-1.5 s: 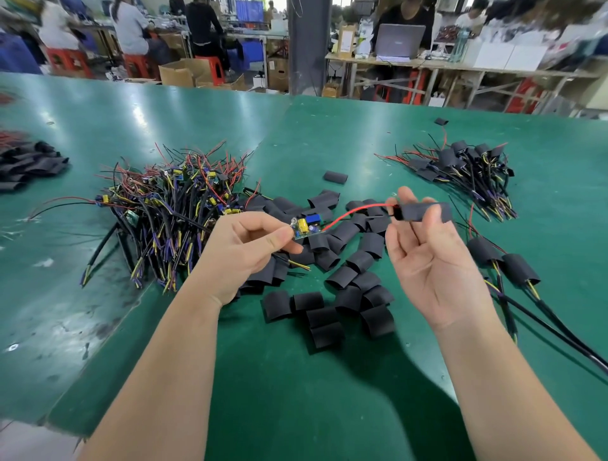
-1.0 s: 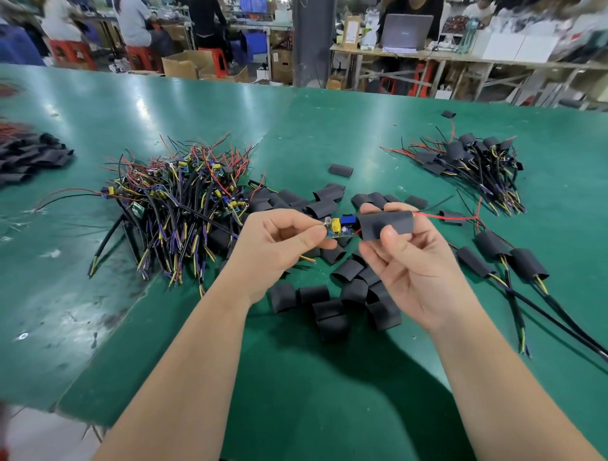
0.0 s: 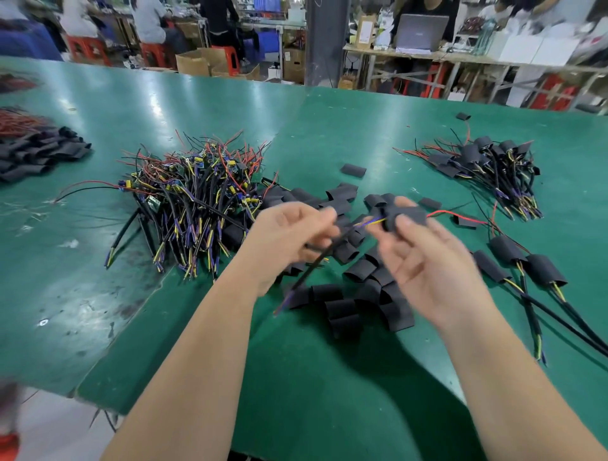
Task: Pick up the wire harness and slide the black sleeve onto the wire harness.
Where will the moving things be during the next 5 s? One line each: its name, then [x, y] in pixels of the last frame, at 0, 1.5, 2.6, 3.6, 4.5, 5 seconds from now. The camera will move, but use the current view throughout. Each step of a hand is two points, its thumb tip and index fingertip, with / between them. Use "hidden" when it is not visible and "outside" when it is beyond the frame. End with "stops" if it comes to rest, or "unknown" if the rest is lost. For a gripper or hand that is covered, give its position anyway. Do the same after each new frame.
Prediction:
wire harness with small circuit board: [399, 220] [507, 269] stops
black sleeve: [405, 218] [508, 263] stops
wire harness with small circuit board: hidden [378, 228] [322, 209] [327, 215] [333, 222] [349, 232]
black sleeve: hidden hidden [317, 251] [419, 222] [480, 202] [397, 223]
left hand: [335, 213]/[332, 230] [341, 225]/[352, 229] [302, 221]/[308, 223] [306, 222]/[314, 225] [312, 228]/[319, 231] [327, 235]/[331, 236]
right hand: [400, 223]/[397, 206] [388, 226]/[384, 216] [312, 259]/[307, 241] [417, 231]/[424, 230] [506, 198]/[469, 193] [397, 230]/[396, 205]

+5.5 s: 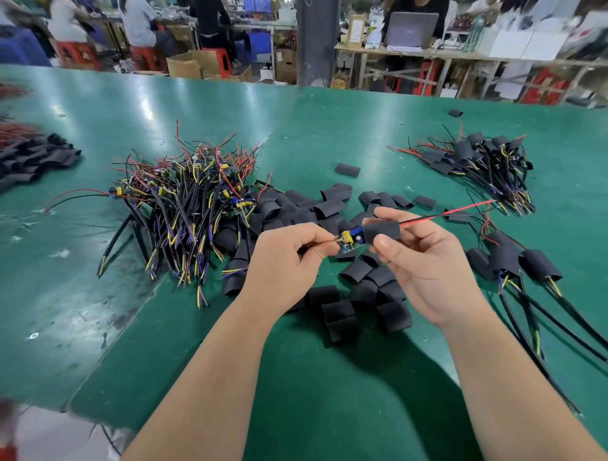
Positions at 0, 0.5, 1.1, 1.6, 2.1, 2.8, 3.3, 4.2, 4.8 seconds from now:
wire harness with small circuit board: [351, 239] [356, 249] [356, 238] [354, 238] [352, 240] [486, 254] [484, 259] [480, 269] [480, 269]
black sleeve: [381, 231] [366, 246] [364, 238] [363, 237] [352, 240] [485, 251] [482, 256] [476, 265] [476, 265]
wire harness with small circuit board: hidden hidden hidden hidden hidden hidden [177, 183] [366, 228] [309, 215]
left hand: [332, 242]/[337, 243] [337, 247]/[342, 247] [339, 235]/[343, 235] [341, 234]/[340, 238] [342, 245]/[333, 242] [187, 201]/[178, 203] [184, 178]/[187, 183] [347, 231]/[347, 218] [294, 221]/[301, 232]
right hand: [380, 244]/[373, 214] [375, 251]/[363, 225] [374, 233]/[360, 227] [383, 224]/[363, 239] [360, 240]/[345, 220] [478, 261]/[480, 246] [459, 245]/[454, 230] [395, 221]/[388, 224] [343, 253]/[352, 232]

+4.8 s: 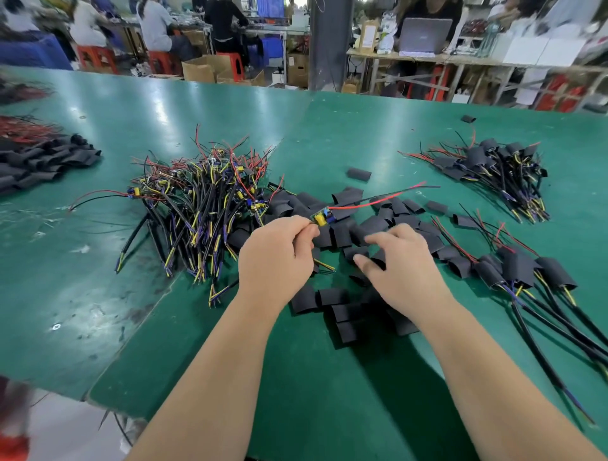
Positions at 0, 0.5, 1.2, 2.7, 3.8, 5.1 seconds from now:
wire harness with small circuit board: [322, 218] [310, 212] [306, 208] [309, 208] [321, 215] [356, 237]
black sleeve: hidden hidden hidden [407, 214] [455, 207] [389, 225]
left hand: [307, 223]/[314, 234] [298, 220]/[303, 228] [294, 217]/[301, 228] [294, 217]/[304, 223] [301, 222]/[313, 226] [336, 241]/[345, 251]
right hand: [354, 256]/[363, 235] [334, 304]/[325, 282] [383, 238]/[354, 218] [407, 214]/[415, 206] [479, 203]/[454, 203] [385, 227]/[389, 210]

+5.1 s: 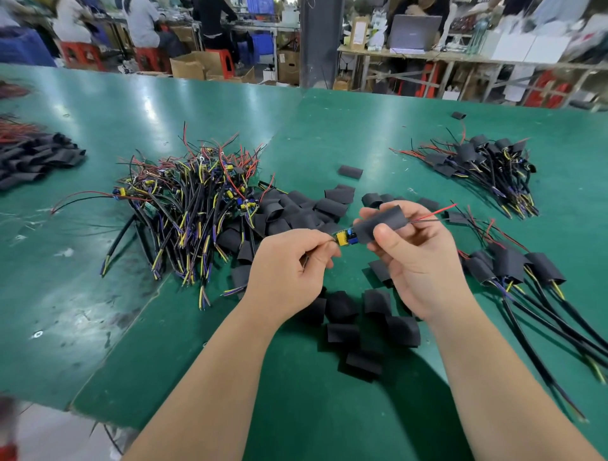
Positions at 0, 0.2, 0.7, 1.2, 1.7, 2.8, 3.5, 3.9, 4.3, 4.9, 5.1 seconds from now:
wire harness with small circuit board: [347, 237] [347, 241] [359, 242] [493, 180] [503, 263] [529, 262] stops
black sleeve: [380, 224] [377, 232] [360, 242] [492, 174] [502, 262] [527, 256] stops
wire harness with small circuit board: hidden hidden hidden hidden hidden [401, 227] [357, 223] [310, 205] [327, 219] [341, 239] [338, 240]
black sleeve: hidden hidden hidden hidden hidden hidden [400, 264] [397, 261] [402, 246] [469, 199] [474, 197]
left hand: [327, 240]/[336, 250] [327, 245]/[335, 261] [335, 252]/[335, 266] [291, 212]/[302, 229] [196, 202]/[181, 177] [320, 253]/[322, 260] [333, 224]/[339, 235] [288, 216]/[299, 218] [298, 227]/[310, 231] [314, 238]/[326, 244] [311, 238]/[323, 246]
right hand: [376, 225]/[380, 208] [372, 238]/[379, 213] [348, 247]/[362, 228] [486, 181]/[502, 173] [491, 280]/[496, 241] [406, 223]/[397, 204] [425, 241]/[421, 217] [397, 264]/[405, 250] [390, 255]/[396, 233] [484, 195]/[463, 202] [480, 195]/[472, 200]

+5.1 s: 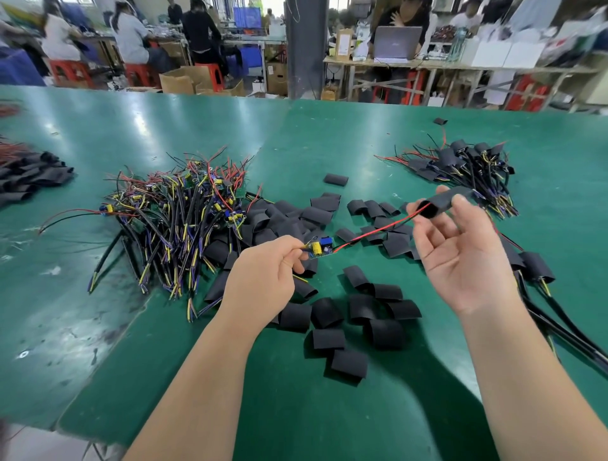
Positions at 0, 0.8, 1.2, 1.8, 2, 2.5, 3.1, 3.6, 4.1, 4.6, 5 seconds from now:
wire harness with small circuit board: [321, 247] [338, 248] [337, 243] [337, 257] [340, 250] [344, 252] [346, 259] [337, 253] [339, 259] [342, 252] [352, 255]
black sleeve: [445, 202] [371, 234] [371, 235] [354, 251] [358, 249] [359, 246] [361, 251] [356, 250] [365, 251] [362, 245] [356, 255]
left hand: [294, 247]/[307, 254] [308, 249]/[316, 256] [312, 251]/[323, 260] [313, 259]/[312, 270] [319, 248]/[323, 250] [322, 248]/[322, 267] [329, 254]/[315, 275] [317, 249]/[329, 241] [319, 254]/[328, 249] [337, 263]/[338, 246] [326, 266]/[333, 242]
right hand: [451, 199]/[445, 204] [373, 241]/[374, 225] [372, 250]/[376, 224] [356, 266]/[364, 232] [351, 264]/[365, 237] [371, 252]/[375, 238] [367, 248]/[361, 237] [357, 255]/[358, 238] [357, 261]/[356, 230] [361, 254]/[357, 228] [348, 268]/[344, 244]

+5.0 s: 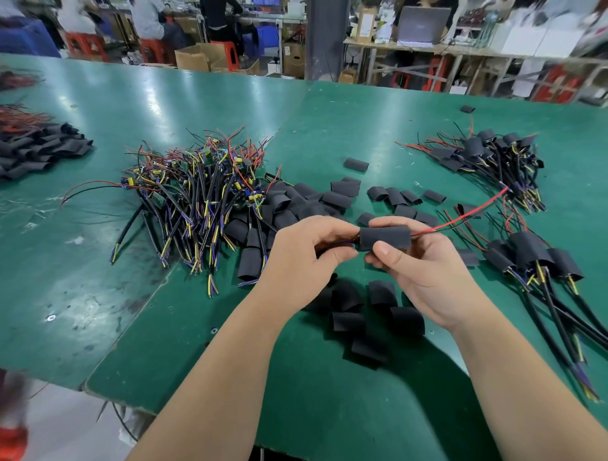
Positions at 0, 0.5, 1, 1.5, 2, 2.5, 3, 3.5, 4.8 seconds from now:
wire harness with small circuit board: [380, 239] [451, 188] [471, 211] [491, 233] [510, 254] [510, 254] [510, 254] [510, 254] hidden
black sleeve: [385, 239] [452, 184] [471, 207] [489, 228] [506, 250] [506, 250] [506, 250] [506, 250] hidden
wire harness with small circuit board: hidden hidden hidden [236, 173] [386, 217] [382, 222] [345, 213] [335, 214] [363, 235]
black sleeve: hidden hidden hidden hidden hidden hidden hidden [402, 271] [482, 194]
left hand: [349, 249]/[358, 225] [310, 204]/[307, 206] [221, 190]/[204, 200] [230, 184]/[226, 211] [289, 274]/[285, 282] [351, 233]/[363, 220] [326, 222]/[332, 208] [315, 221]/[318, 217] [328, 231]/[340, 225]
right hand: [374, 252]/[371, 227] [455, 196]/[463, 193] [483, 248]/[489, 229] [427, 237]/[422, 223] [402, 216]/[395, 202] [390, 227]/[393, 217] [374, 270]/[376, 239] [377, 269]/[398, 267] [503, 186]/[465, 189]

